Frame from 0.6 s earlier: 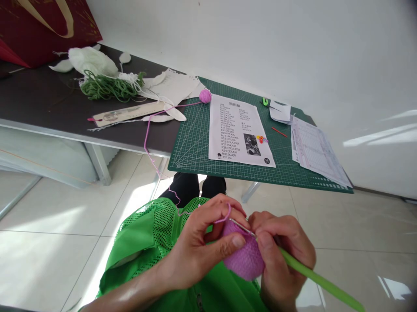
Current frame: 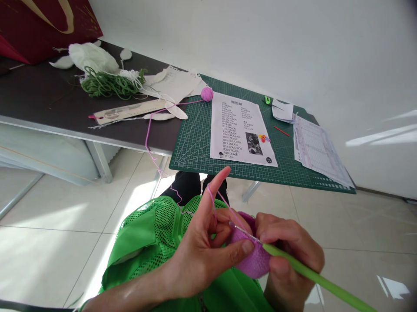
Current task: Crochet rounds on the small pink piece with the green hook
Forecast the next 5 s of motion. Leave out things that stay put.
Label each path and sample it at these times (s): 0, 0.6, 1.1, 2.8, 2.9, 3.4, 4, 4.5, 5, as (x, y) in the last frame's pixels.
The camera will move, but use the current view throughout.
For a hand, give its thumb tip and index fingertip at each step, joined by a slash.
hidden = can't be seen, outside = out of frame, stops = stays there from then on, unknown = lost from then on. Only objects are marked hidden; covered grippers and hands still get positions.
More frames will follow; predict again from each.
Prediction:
pink crochet piece: (251, 248) (254, 254) (254, 252) (263, 284) (264, 285) (260, 261) (252, 244) (263, 262) (266, 261)
green crochet hook: (302, 269) (300, 275) (298, 275) hidden hidden (315, 293) (289, 278) (316, 284) (323, 283)
left hand: (256, 249)/(226, 167) (256, 243)/(234, 170) (254, 241)/(233, 170) (271, 259)/(253, 182) (274, 261)/(253, 181) (256, 241)/(243, 179) (269, 239)/(236, 184) (275, 233)/(244, 185) (284, 243)/(256, 188)
right hand: (270, 256)/(258, 246) (266, 238)/(256, 243) (273, 238)/(262, 247) unknown

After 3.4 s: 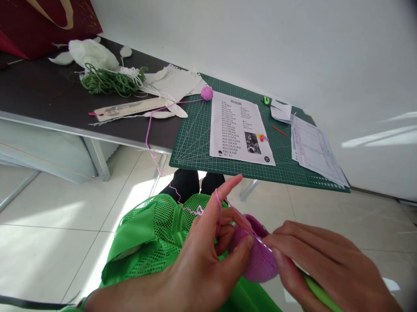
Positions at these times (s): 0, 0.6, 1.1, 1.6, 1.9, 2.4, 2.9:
pink crochet piece: (257, 253) (250, 237) (259, 254) (262, 253) (262, 260) (257, 244) (258, 243)
green crochet hook: (308, 281) (284, 268) (308, 273) (315, 272) (311, 264) (303, 263) (303, 262)
left hand: (253, 235)/(241, 176) (265, 233)/(234, 181) (271, 226)/(242, 182) (279, 236)/(253, 185) (277, 237)/(256, 186) (274, 242)/(243, 175) (278, 243)/(240, 173)
right hand: (277, 241)/(270, 259) (272, 254)/(260, 235) (289, 240)/(277, 257) (291, 241)/(280, 253) (274, 232)/(272, 248) (271, 221)/(273, 249) (269, 220)/(274, 252)

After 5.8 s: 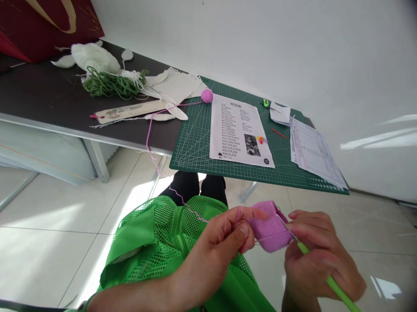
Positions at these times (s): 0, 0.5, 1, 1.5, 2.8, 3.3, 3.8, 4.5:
pink crochet piece: (271, 227) (267, 246) (258, 253) (267, 254) (257, 239) (257, 245) (264, 250) (245, 230)
green crochet hook: hidden (334, 264) (317, 261) (322, 299) (303, 253) (310, 263) (324, 296) (288, 221)
left hand: (259, 218)/(274, 221) (272, 233)/(278, 235) (257, 229)/(242, 256) (237, 263)/(258, 285) (229, 224)/(228, 246) (231, 230)/(230, 253) (246, 265)/(247, 275) (225, 204)/(225, 229)

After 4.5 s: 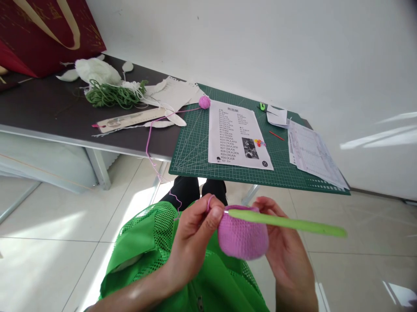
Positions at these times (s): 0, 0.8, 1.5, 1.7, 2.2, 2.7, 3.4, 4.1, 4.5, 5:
pink crochet piece: (243, 233) (241, 239) (243, 242) (244, 239) (244, 237) (240, 233) (239, 231) (244, 240) (249, 244) (249, 243)
green crochet hook: (284, 223) (284, 233) (280, 226) (280, 224) (280, 227) (278, 226) (275, 227) (289, 263) (295, 270) (293, 262)
left hand: (222, 207)/(223, 232) (236, 204)/(224, 230) (233, 199)/(223, 220) (233, 198)/(223, 221) (233, 200)/(225, 223) (233, 199)/(226, 224) (232, 204)/(224, 229) (228, 246)/(228, 272) (232, 252)/(229, 276) (238, 241)/(234, 264)
right hand: (271, 210)/(259, 203) (250, 224)/(245, 223) (265, 230)/(258, 216) (266, 225)/(255, 227) (258, 224)/(251, 230) (249, 220)/(245, 228) (249, 224)/(245, 229) (268, 251)/(265, 253) (274, 247)/(269, 252) (269, 255)/(265, 245)

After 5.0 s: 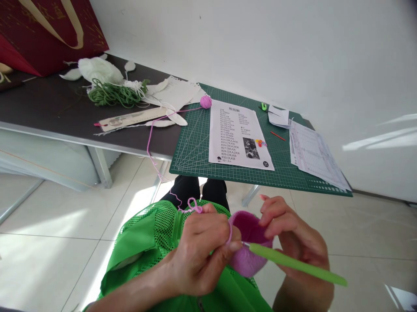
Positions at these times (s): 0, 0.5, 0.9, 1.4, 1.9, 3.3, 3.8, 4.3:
pink crochet piece: (249, 244) (242, 253) (246, 242) (252, 258) (252, 262) (250, 267) (254, 273) (252, 274)
green crochet hook: (293, 263) (295, 271) (296, 266) (305, 268) (301, 275) (298, 279) stops
left hand: (238, 241)/(234, 264) (253, 233)/(239, 252) (251, 236)/(237, 179) (261, 252)/(237, 176) (260, 256)/(239, 179) (264, 254)/(239, 180) (266, 257)/(241, 181) (264, 259)/(242, 182)
right hand: (269, 255)/(265, 246) (252, 235)/(247, 249) (262, 229)/(255, 243) (258, 239)/(260, 256) (266, 233)/(255, 252) (271, 243)/(253, 244) (293, 263)/(262, 267) (265, 241)/(255, 252)

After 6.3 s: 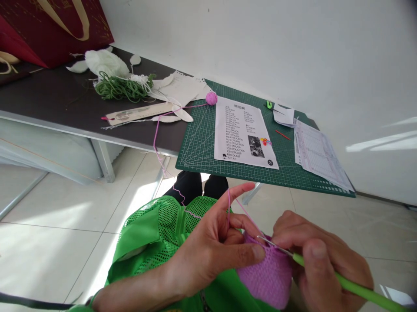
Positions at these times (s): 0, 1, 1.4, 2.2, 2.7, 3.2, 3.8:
pink crochet piece: (266, 272) (256, 244) (252, 229) (267, 251) (268, 261) (261, 240) (266, 244)
green crochet hook: hidden (311, 281) (293, 274) (346, 284) (334, 270) (312, 271) (319, 252)
left hand: (282, 254)/(257, 186) (265, 240)/(243, 184) (279, 237)/(240, 182) (288, 240)/(258, 190) (290, 244)/(263, 195) (289, 244)/(249, 184) (287, 242)/(256, 180)

